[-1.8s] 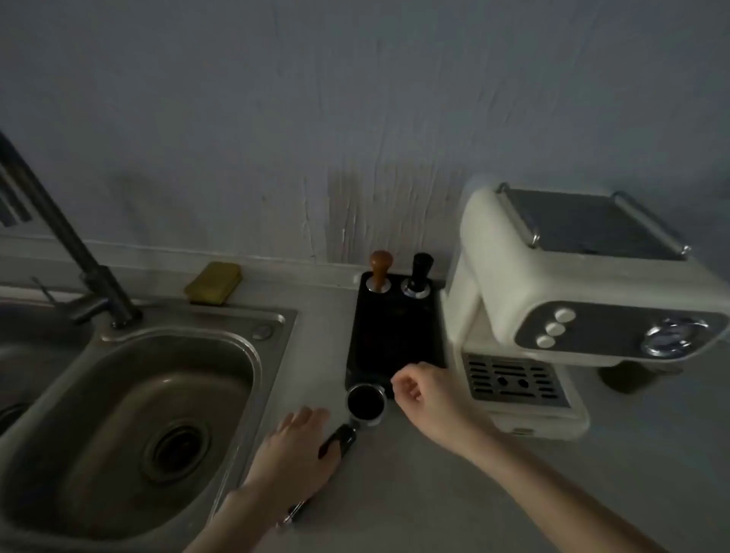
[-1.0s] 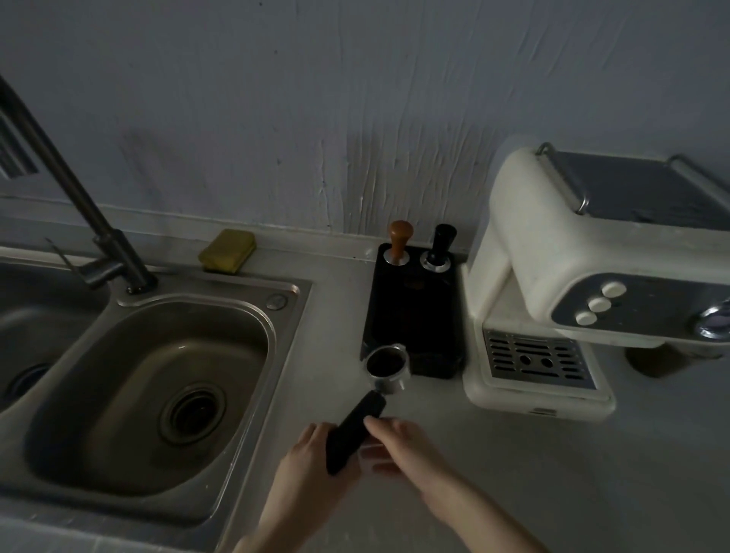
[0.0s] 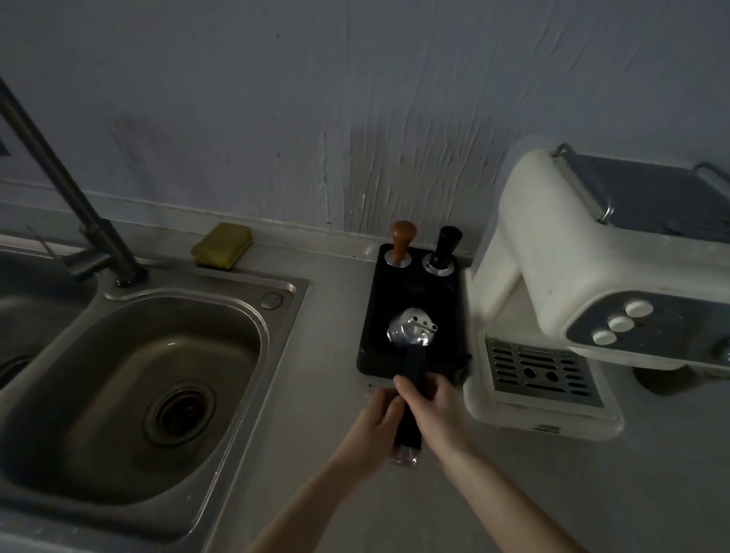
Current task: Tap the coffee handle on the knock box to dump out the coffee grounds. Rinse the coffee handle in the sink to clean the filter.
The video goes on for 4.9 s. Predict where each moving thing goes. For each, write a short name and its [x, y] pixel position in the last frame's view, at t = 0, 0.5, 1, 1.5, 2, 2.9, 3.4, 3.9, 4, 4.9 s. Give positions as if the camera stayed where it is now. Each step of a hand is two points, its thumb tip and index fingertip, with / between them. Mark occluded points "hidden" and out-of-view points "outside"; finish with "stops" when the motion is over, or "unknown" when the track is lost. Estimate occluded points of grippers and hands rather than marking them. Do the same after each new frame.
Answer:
steel portafilter with black handle: [412, 373] [412, 374] [412, 371] [415, 373] [384, 360] [231, 356] [190, 349] [172, 349] [171, 352] [153, 359]
metal faucet lever: [48, 247] [48, 247] [48, 247] [48, 247] [48, 247] [48, 247] [48, 247] [42, 249] [42, 251] [34, 257]
left hand: [399, 393]/[411, 391] [398, 398]/[411, 398] [400, 398]/[412, 395] [405, 405]/[408, 396] [401, 421]/[397, 423] [221, 429]/[227, 409] [75, 303]/[54, 276] [52, 266]/[34, 215] [46, 260]/[37, 219] [51, 280]/[33, 240]
right hand: [398, 376]/[408, 376] [394, 378]/[408, 376] [395, 378]/[410, 373] [400, 382]/[400, 377] [385, 367]/[356, 368] [229, 367]/[216, 385] [193, 359]/[180, 377] [178, 365]/[165, 371] [177, 367]/[167, 376] [157, 370]/[149, 383]

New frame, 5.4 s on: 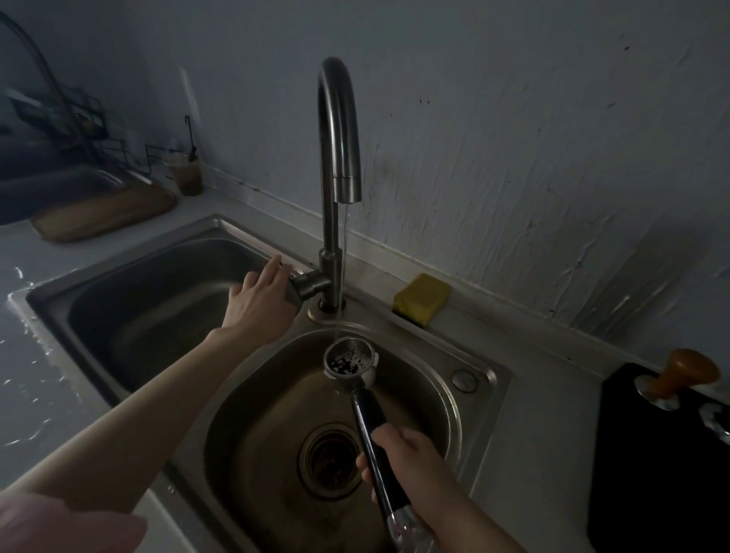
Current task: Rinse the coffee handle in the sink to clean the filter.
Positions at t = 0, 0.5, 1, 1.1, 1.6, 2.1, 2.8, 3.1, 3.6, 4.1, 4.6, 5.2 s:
steel portafilter with black handle: [371, 426] [367, 411] [365, 419] [366, 420] [388, 392] [358, 402] [378, 390] [365, 376] [330, 326] [361, 362] [364, 379] [367, 382]
left hand: [296, 303]/[293, 259] [294, 304]/[297, 261] [294, 304]/[292, 262] [303, 306]/[297, 264] [311, 329]/[328, 332] [349, 342]/[357, 340] [355, 349]/[364, 321] [340, 318]/[351, 313] [318, 293]/[328, 306] [341, 293]/[356, 321] [345, 328]/[362, 327] [337, 340]/[344, 328]
right hand: [366, 428]/[355, 448] [362, 407]/[352, 426] [360, 415]/[351, 436] [359, 417]/[351, 435] [381, 401]/[403, 358] [353, 409]/[337, 427] [372, 411]/[386, 383] [353, 388]/[359, 397] [322, 313]/[301, 323] [337, 382]/[357, 350] [352, 393]/[356, 409] [359, 395]/[359, 393]

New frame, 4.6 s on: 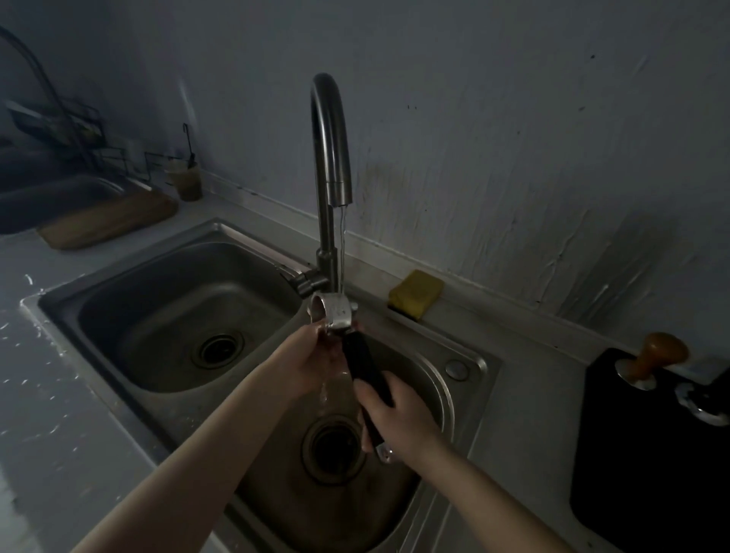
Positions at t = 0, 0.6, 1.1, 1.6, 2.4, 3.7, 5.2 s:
steel portafilter with black handle: [360, 367] [363, 370] [387, 379] [399, 409] [409, 398] [389, 391] [399, 428]
metal faucet lever: [289, 275] [289, 275] [288, 274] [288, 273] [303, 274] stops
left hand: [342, 322]/[357, 320] [335, 333]/[342, 322] unknown
right hand: [350, 379]/[353, 394] [355, 381]/[356, 380] [378, 382]/[373, 387] [396, 413]/[397, 403] [404, 405]/[404, 412] [378, 412]/[397, 364] [406, 425]/[391, 457]

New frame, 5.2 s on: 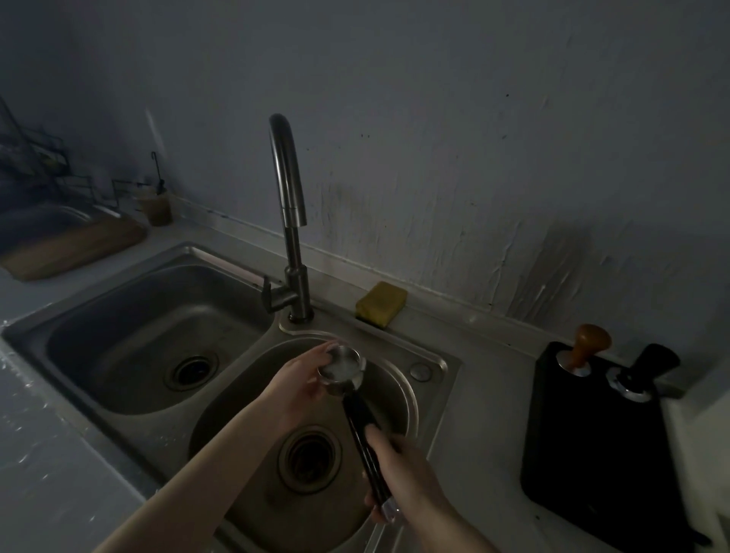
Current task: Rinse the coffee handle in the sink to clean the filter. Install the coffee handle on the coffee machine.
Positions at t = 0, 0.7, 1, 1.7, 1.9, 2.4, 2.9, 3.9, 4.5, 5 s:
steel portafilter with black handle: [362, 425] [357, 426] [382, 436] [624, 536] outside outside outside outside outside outside
left hand: [330, 355]/[344, 345] [329, 350]/[358, 361] [348, 360]/[366, 371] [615, 525]/[634, 532] outside outside outside outside outside outside
right hand: [366, 420]/[354, 452] [357, 429]/[352, 469] [390, 443]/[384, 488] outside outside outside outside outside outside outside

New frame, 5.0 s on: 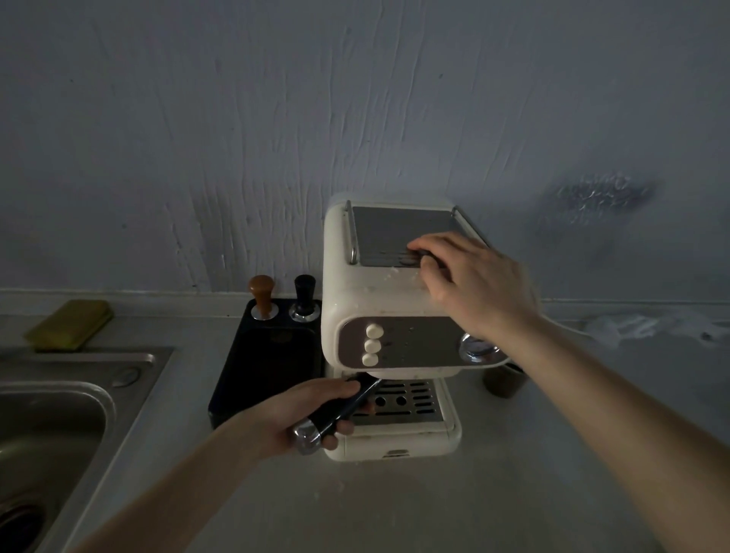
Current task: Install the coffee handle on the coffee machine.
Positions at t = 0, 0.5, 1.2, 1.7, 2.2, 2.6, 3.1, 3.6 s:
steel portafilter with black handle: [347, 400] [340, 396] [331, 386] [342, 394] [345, 395] [364, 408] [384, 408] [381, 429]
left hand: [361, 389]/[376, 395] [351, 387]/[360, 405] [327, 388]/[350, 388] [344, 404]/[363, 393] [338, 401]/[357, 381] [370, 424]/[381, 392] [401, 427]/[390, 395] [346, 379]/[356, 384]
right hand: [422, 252]/[404, 239] [421, 251]/[404, 238] [424, 251]/[407, 237] [424, 249]/[407, 238] [424, 248]/[408, 237] [425, 248]/[409, 237] [426, 247]/[410, 235] [414, 266]/[416, 256]

